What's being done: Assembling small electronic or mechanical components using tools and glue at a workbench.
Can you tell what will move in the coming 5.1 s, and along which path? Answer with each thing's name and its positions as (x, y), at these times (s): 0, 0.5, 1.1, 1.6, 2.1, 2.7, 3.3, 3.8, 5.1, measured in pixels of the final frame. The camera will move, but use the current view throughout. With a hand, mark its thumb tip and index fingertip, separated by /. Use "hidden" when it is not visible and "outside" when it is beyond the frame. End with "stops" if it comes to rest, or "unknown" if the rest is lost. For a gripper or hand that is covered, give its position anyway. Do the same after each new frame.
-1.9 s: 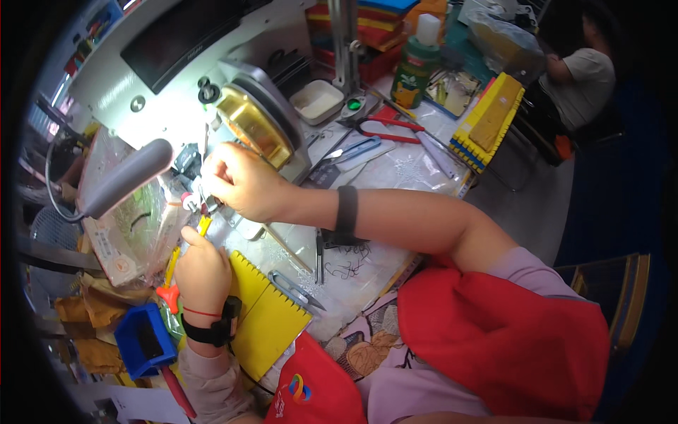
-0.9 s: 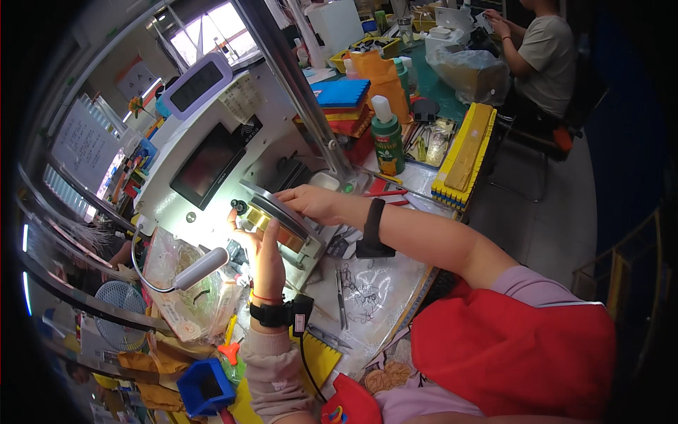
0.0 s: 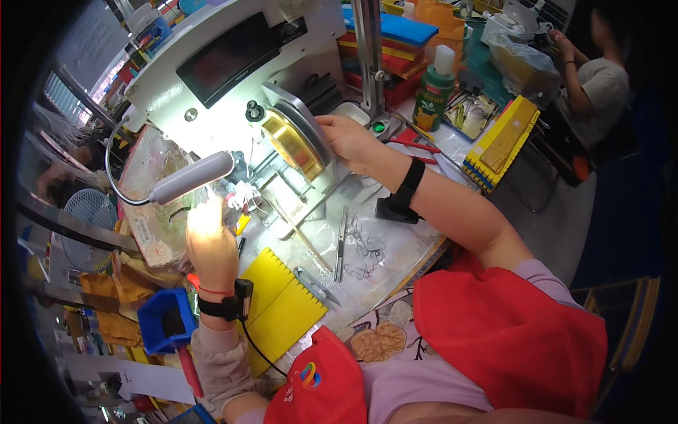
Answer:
light blue thread snips: (373, 167) (373, 167) (373, 167) (373, 167) (373, 167) (373, 167) (373, 167) (373, 167) (415, 198)
left hand: (216, 224)/(219, 202) (231, 223)/(236, 209) (248, 130)/(254, 116) (248, 172)/(259, 171) (206, 179)/(206, 163) (204, 162)/(211, 163) (205, 163)/(213, 160) (215, 192)/(224, 186) (239, 196)/(229, 183)
right hand: (305, 126)/(295, 130) (278, 223)/(273, 200) (271, 191)/(275, 195) (262, 178)/(264, 181) (312, 239)/(304, 236) (318, 235)/(313, 225) (323, 242)/(303, 235) (373, 285)/(355, 279) (409, 197)/(408, 189)

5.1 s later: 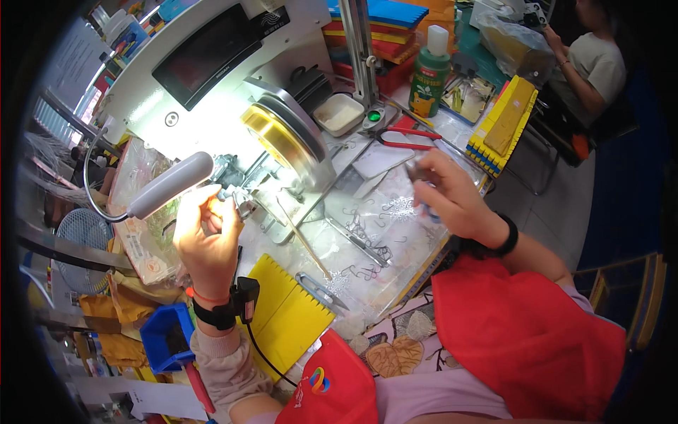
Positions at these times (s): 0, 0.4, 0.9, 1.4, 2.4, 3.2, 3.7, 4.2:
light blue thread snips: (422, 191) (423, 200) (385, 235) (389, 232) (395, 217) (397, 219) (415, 210) (377, 263)
left hand: (230, 204)/(218, 192) (226, 199)/(227, 200) (220, 202)/(222, 204) (223, 198)/(223, 198) (224, 196)/(224, 197) (228, 205)/(226, 203) (229, 196)/(228, 194) (200, 194)/(201, 184)
right hand: (414, 190)/(412, 182) (408, 199)/(399, 199) (380, 237)/(378, 231) (384, 233)/(383, 224) (398, 220)/(385, 217) (403, 220)/(387, 214) (407, 211)/(390, 205) (361, 279)/(353, 276)

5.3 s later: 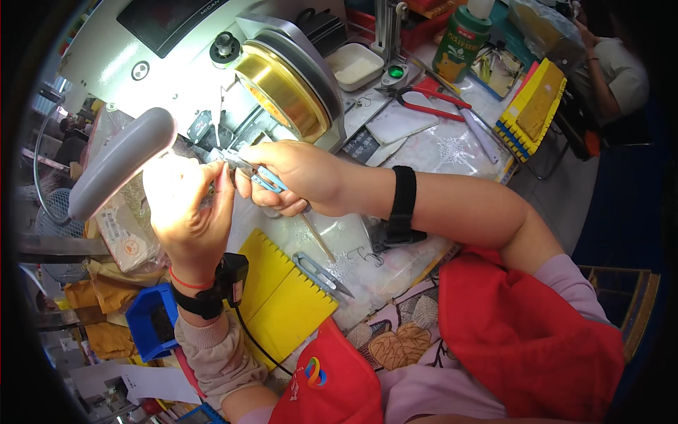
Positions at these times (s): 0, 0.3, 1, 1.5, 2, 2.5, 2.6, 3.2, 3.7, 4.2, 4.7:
light blue thread snips: (257, 175) (255, 171) (270, 183) (257, 139) (258, 132) (259, 175) (258, 173) (384, 168) stops
small white glue bottle: (480, 7) (480, 7) (480, 7) (480, 7) (480, 7) (480, 7) (480, 7) (480, 7) (515, 14) (358, 114) (418, 68)
small fishing hook with line: hidden hidden hidden hidden (223, 154) (244, 174) (241, 172) (249, 180) (277, 176) (270, 171) (275, 167)
left hand: (220, 173)/(219, 167) (220, 176)/(218, 168) (115, 197)/(111, 196) (220, 161)/(226, 162) (219, 162)/(212, 151) (245, 180)/(238, 178) (244, 179)/(238, 181) (247, 188)/(247, 184) (276, 188)/(276, 186) (269, 189)/(273, 183) (269, 189)/(272, 180)
right hand: (241, 151)/(244, 192) (239, 154)/(246, 192) (252, 197)/(253, 192) (228, 150)/(232, 152) (232, 148)/(237, 150) (265, 177)/(264, 170) (263, 185)/(257, 178) (386, 145)/(381, 110) (473, 2)/outside (306, 133)/(300, 126) (429, 25)/(364, 35)

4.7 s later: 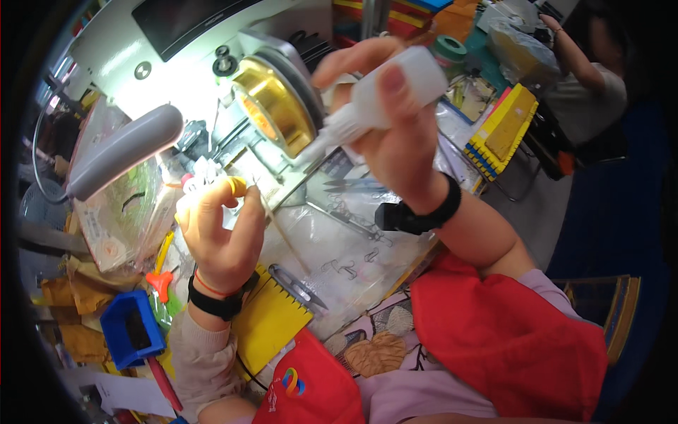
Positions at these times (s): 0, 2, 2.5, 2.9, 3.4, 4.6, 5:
small white glue bottle: (387, 95) (453, 32) stops
metal tweezers: (344, 220) (364, 202) (376, 189) (358, 248) stops
small fishing hook with line: (254, 182) (267, 191) (264, 189) (236, 161) (234, 118) hidden hidden
left hand: (248, 203)/(252, 194) (264, 199)/(261, 202) (260, 199)/(256, 198) (229, 175)/(225, 172) (237, 125)/(229, 120) (329, 208)/(334, 202) (338, 208)/(354, 187)
right hand: (398, 59)/(344, 65) (315, 205)/(297, 184) (326, 207)/(314, 190) (333, 146)/(336, 139) (266, 110)/(258, 99) unknown

